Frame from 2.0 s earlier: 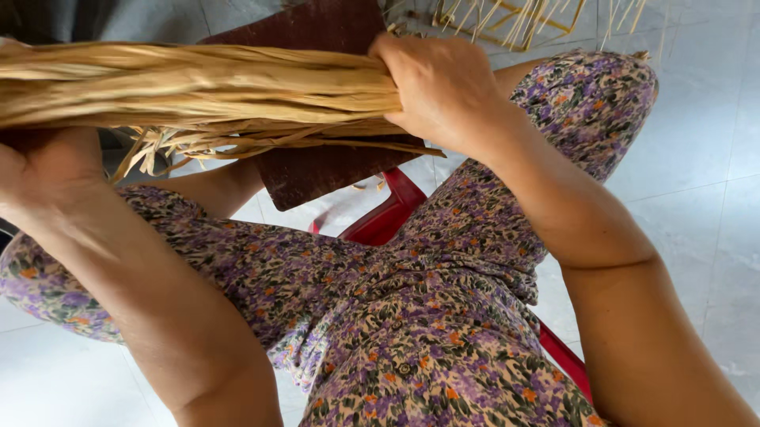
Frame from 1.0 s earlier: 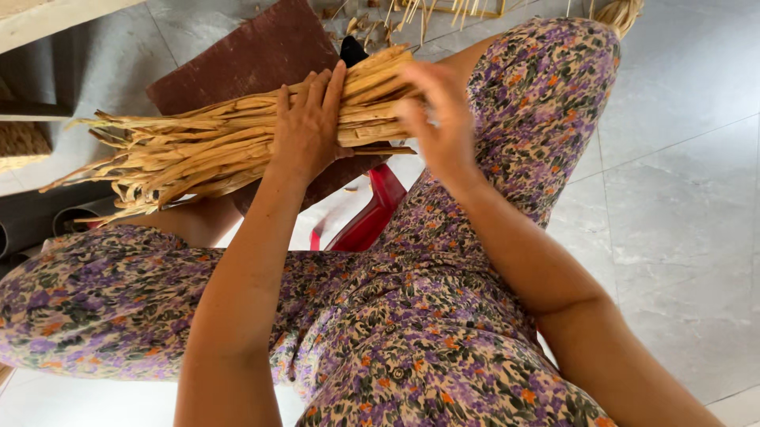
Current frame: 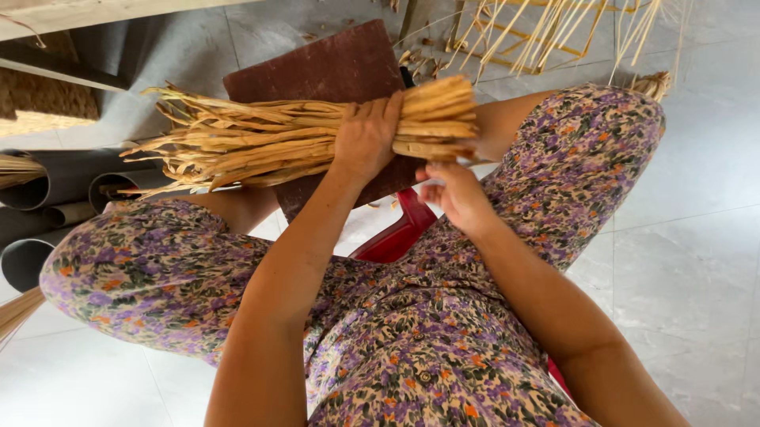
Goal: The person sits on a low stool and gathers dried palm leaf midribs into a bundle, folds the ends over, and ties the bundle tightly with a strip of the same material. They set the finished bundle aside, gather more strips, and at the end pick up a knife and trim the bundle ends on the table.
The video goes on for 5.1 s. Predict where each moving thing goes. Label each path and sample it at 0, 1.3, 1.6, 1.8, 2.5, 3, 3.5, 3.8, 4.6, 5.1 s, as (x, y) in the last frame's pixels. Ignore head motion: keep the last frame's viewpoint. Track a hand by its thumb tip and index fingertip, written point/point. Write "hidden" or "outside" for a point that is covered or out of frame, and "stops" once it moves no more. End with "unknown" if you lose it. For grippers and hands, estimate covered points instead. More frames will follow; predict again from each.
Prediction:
bundle of dried palm strips: (303, 134) (292, 124) (292, 123) (296, 122) (296, 139) (302, 118) (306, 138) (302, 142) (296, 146) (292, 147)
dried palm tying strip: hidden hidden hidden hidden outside (406, 110) (382, 154) (378, 160) (385, 108) (382, 121)
left hand: (387, 130)/(393, 88) (394, 138)/(373, 51) (388, 127)/(378, 53) (378, 105)/(377, 59) (385, 141)/(388, 110) (381, 101)/(364, 54) (379, 127)/(376, 86) (371, 136)/(370, 76) (359, 83)/(345, 83) (375, 92)/(366, 93)

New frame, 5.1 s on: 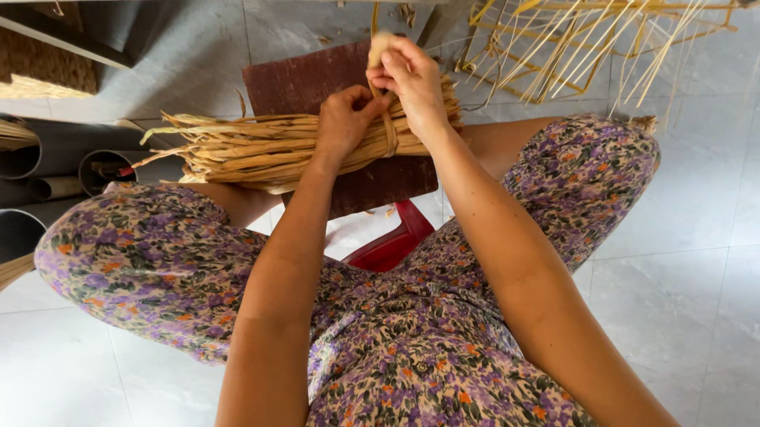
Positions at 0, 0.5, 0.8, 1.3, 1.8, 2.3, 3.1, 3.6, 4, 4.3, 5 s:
dried palm tying strip: (389, 130) (380, 126) (381, 110) (384, 104) (393, 92) (396, 125) (386, 130) (385, 137) (390, 135) (386, 134) (390, 138)
left hand: (385, 101)/(375, 102) (375, 97)/(377, 95) (390, 139)/(365, 105) (384, 126)/(379, 117) (380, 126)/(375, 117) (382, 124)/(380, 119) (375, 130)/(376, 122) (381, 125)/(370, 117) (378, 118)/(370, 115) (377, 134)/(374, 128) (384, 139)/(375, 129)
right hand: (385, 46)/(379, 32) (367, 127)/(364, 105) (367, 111)/(367, 108) (379, 100)/(374, 84) (378, 127)/(356, 97) (388, 119)/(404, 121) (387, 131)/(399, 131) (364, 112)/(377, 105) (396, 124)/(403, 122) (396, 132)/(400, 126) (395, 131)/(398, 130)

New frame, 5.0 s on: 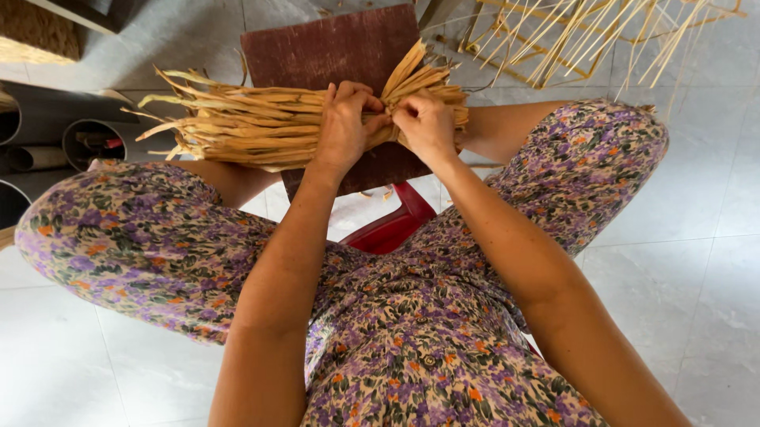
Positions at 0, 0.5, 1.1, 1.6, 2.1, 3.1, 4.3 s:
bundle of dried palm strips: (299, 122) (296, 123) (290, 121) (326, 129) (363, 188) (414, 216) (417, 216)
dried palm tying strip: (391, 119) (389, 121) (371, 121) hidden hidden hidden hidden
wide dried palm tying strip: hidden hidden hidden (463, 144) (560, 214) (629, 235) (613, 181)
left hand: (385, 119)/(376, 109) (379, 116)/(371, 116) (371, 93)/(357, 64) (416, 118)/(379, 73) (427, 252)/(369, 55) (508, 241)/(503, 157) (521, 221)/(516, 120)
right hand: (395, 112)/(399, 110) (404, 121)/(407, 102) (379, 181)/(384, 176) (402, 145)/(400, 122) (422, 182)/(425, 96) (484, 253)/(500, 183) (654, 234)/(666, 139)

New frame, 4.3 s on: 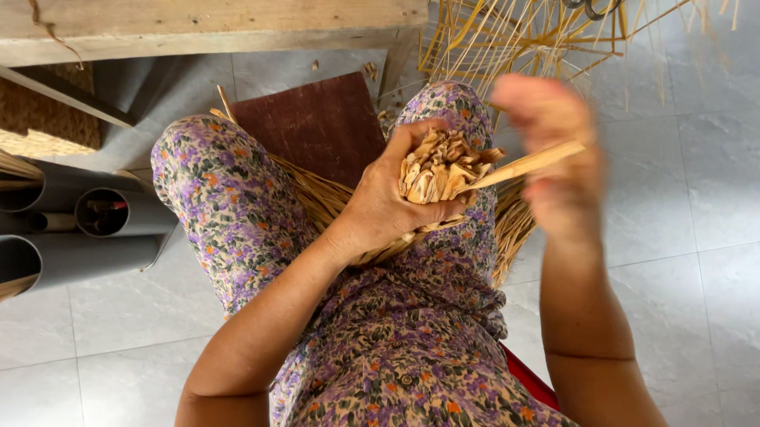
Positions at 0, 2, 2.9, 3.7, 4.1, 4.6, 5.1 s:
bundle of dried palm strips: (374, 219) (376, 218) (384, 233) (380, 235) (388, 235) stops
wide dried palm tying strip: (525, 165) (652, 125) (727, 231) (482, 192) (421, 258) (444, 310) (473, 230)
left hand: (462, 212)/(441, 130) (465, 215)/(447, 134) (438, 207)/(425, 127) (454, 197)/(435, 116) (457, 196)/(436, 118) (449, 222)/(430, 133) (444, 224)/(427, 137)
right hand: (544, 183)/(536, 114) (674, 151)/(648, 99) outside (502, 238)/(512, 224) (425, 250)/(424, 221) (444, 267)/(451, 227) (487, 256)/(477, 238)

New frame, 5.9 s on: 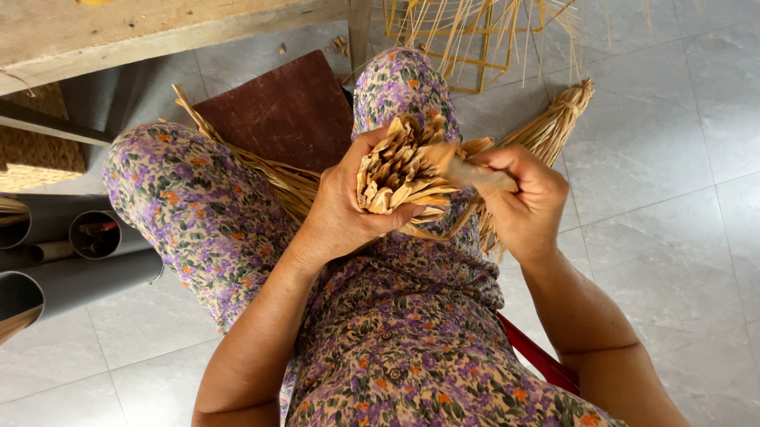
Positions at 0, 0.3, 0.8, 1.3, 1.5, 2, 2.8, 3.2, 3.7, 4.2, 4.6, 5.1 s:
bundle of dried palm strips: (374, 208) (382, 205) (391, 200) (379, 196) (376, 203) (383, 195) (365, 201) (367, 188) (362, 197) (355, 158) (352, 151) (330, 168)
wide dried palm tying strip: (487, 178) (521, 151) (537, 112) (373, 141) (358, 167) (370, 156) (364, 182) (381, 158) (368, 176) (366, 124) (373, 112) (438, 103)
left hand: (419, 211)/(395, 131) (432, 218)/(404, 132) (443, 224)/(424, 125) (425, 233)/(369, 105) (417, 238)/(382, 139) (402, 211)/(350, 180) (405, 214)/(389, 203) (391, 216)/(379, 201) (319, 193)/(350, 187) (332, 208)/(358, 215) (393, 206)/(392, 205) (436, 117)/(437, 99)
right hand: (478, 167)/(481, 169) (479, 163)/(472, 146) (498, 120)/(486, 96) (413, 154)/(395, 115) (460, 144)/(440, 108) (495, 260)/(501, 248) (321, 178)/(341, 163) (339, 63)/(351, 78) outside/(322, 23) outside outside (501, 113)/(488, 113)

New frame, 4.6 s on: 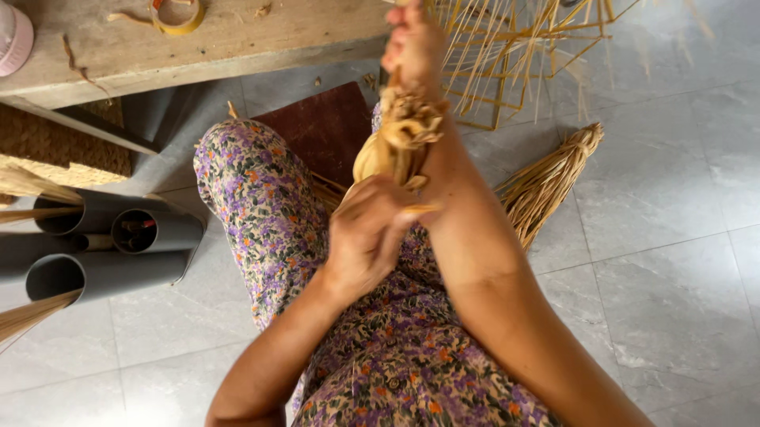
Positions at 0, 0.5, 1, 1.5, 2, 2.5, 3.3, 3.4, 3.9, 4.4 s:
bundle of dried palm strips: (380, 166) (361, 178) (368, 157) (388, 155) (386, 165) (381, 176) (387, 168) (392, 171) (396, 173) (385, 182)
wide dried palm tying strip: (401, 133) (460, 127) (421, 153) (415, 185) (400, 223) (412, 221) (407, 154) (409, 160) (410, 156) (411, 147)
left hand: (417, 210)/(416, 210) (459, 137)/(460, 121) (455, 146)/(457, 131) (447, 171)/(451, 160) (415, 186)/(425, 180) (416, 176)/(433, 173) (397, 199)/(397, 184) (398, 191)/(397, 180) (399, 198)/(400, 204) (389, 209)/(351, 161)
right hand: outside/(398, 18) (516, 140)/(504, 140) (456, 155)/(468, 134) (448, 189)/(460, 184) (430, 145)/(419, 135) (440, 151)/(428, 138) (457, 125)/(452, 124) (462, 137)/(460, 132) (465, 128)/(468, 128) (466, 124)/(467, 109)

